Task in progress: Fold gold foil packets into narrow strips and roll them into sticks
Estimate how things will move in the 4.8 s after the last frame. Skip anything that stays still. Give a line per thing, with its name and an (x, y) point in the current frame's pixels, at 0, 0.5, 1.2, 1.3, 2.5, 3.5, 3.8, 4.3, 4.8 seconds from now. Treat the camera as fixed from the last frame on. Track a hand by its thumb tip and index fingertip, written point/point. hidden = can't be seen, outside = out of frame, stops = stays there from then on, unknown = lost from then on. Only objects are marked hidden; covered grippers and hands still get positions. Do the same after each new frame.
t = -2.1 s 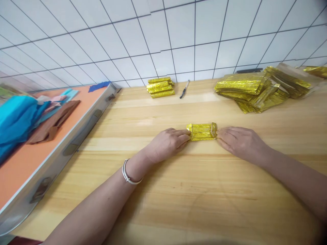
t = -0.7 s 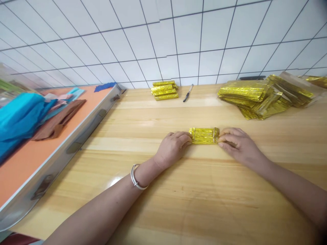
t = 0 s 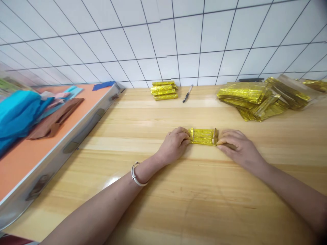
left hand: (189, 139)/(191, 142) (189, 139)/(191, 142) (188, 140)/(187, 144) (187, 140)/(186, 144) (187, 141)/(193, 143) (192, 145)/(203, 146) stops
right hand: (220, 146)/(218, 145) (218, 144)/(217, 146) (218, 144)/(219, 146) (218, 144)/(219, 147) (217, 143)/(218, 144) (218, 143)/(210, 142) (218, 144)/(208, 141) (220, 144)/(206, 145) (221, 145)/(204, 143)

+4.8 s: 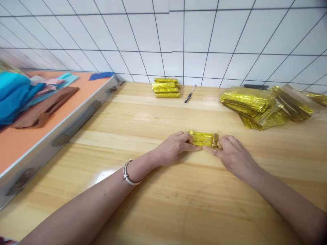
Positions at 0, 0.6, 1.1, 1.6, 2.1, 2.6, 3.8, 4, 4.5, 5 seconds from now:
folded gold foil sheet: (203, 140) (203, 140) (203, 141) (203, 141) (204, 142) (204, 142) (204, 145) stops
left hand: (189, 150)/(204, 149) (182, 152)/(194, 148) (186, 151)/(193, 148) (187, 148)/(192, 144) (188, 151)/(194, 147) (187, 150)/(193, 147) (189, 152)/(193, 152) (189, 154)/(192, 155) (188, 148)/(190, 145) (188, 144)/(189, 143)
right hand: (220, 152)/(203, 148) (223, 152)/(206, 149) (222, 154)/(207, 148) (218, 155)/(214, 147) (222, 154)/(216, 150) (223, 154)/(216, 149) (224, 155)/(215, 152) (225, 157)/(216, 154) (224, 150)/(217, 148) (221, 147)/(217, 148)

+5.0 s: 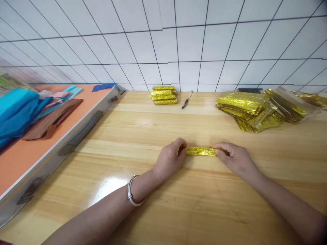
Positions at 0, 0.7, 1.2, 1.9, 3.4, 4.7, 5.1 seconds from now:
folded gold foil sheet: (201, 151) (202, 150) (201, 151) (200, 149) (203, 144) (200, 143) (199, 143)
left hand: (185, 149)/(186, 148) (184, 148)/(187, 149) (186, 148)/(185, 148) (182, 149)/(189, 147) (201, 161)/(199, 144) (187, 156)/(196, 146) (198, 155)/(199, 140)
right hand: (217, 150)/(213, 151) (216, 148)/(216, 150) (216, 148)/(217, 148) (223, 154)/(213, 146) (214, 156)/(209, 146) (214, 155)/(207, 141) (205, 154)/(202, 139)

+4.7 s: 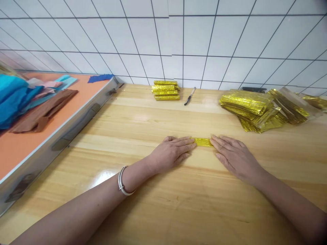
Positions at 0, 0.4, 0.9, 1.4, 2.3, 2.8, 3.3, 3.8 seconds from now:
left hand: (191, 154)/(199, 145) (202, 154)/(203, 139) (194, 151)/(197, 139) (189, 151)/(191, 139) (189, 149)/(191, 142) (194, 151)/(198, 138) (202, 160)/(205, 144) (194, 161)/(199, 146)
right hand: (218, 155)/(211, 140) (208, 153)/(206, 138) (212, 152)/(209, 139) (217, 152)/(213, 139) (218, 151)/(214, 139) (217, 151)/(214, 139) (208, 156)/(206, 138) (207, 161)/(201, 142)

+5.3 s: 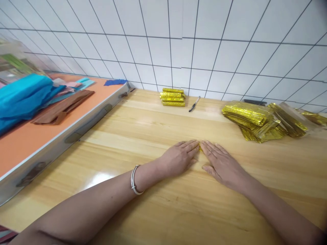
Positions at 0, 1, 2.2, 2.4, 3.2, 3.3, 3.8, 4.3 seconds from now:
left hand: (196, 160)/(201, 147) (204, 159)/(203, 144) (187, 153)/(191, 143) (187, 152)/(191, 143) (187, 152)/(191, 146) (187, 152)/(191, 145) (197, 159)/(204, 148) (194, 151)/(199, 142)
right hand: (205, 165)/(201, 145) (204, 156)/(204, 142) (215, 158)/(212, 146) (216, 158)/(214, 146) (217, 159)/(215, 147) (217, 159)/(214, 147) (214, 158)/(212, 146) (210, 159)/(207, 145)

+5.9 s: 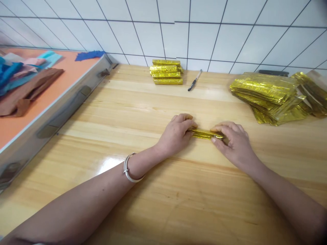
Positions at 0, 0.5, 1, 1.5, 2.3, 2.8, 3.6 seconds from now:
left hand: (191, 131)/(198, 127) (191, 130)/(196, 125) (181, 148)/(190, 144) (186, 143)/(195, 134) (189, 132)/(192, 132) (186, 134)/(193, 135) (189, 140)/(196, 139)
right hand: (214, 139)/(212, 131) (216, 141)/(217, 126) (229, 148)/(225, 143) (223, 148)/(217, 139) (224, 141)/(218, 137) (226, 142)/(218, 137) (225, 143)/(221, 140)

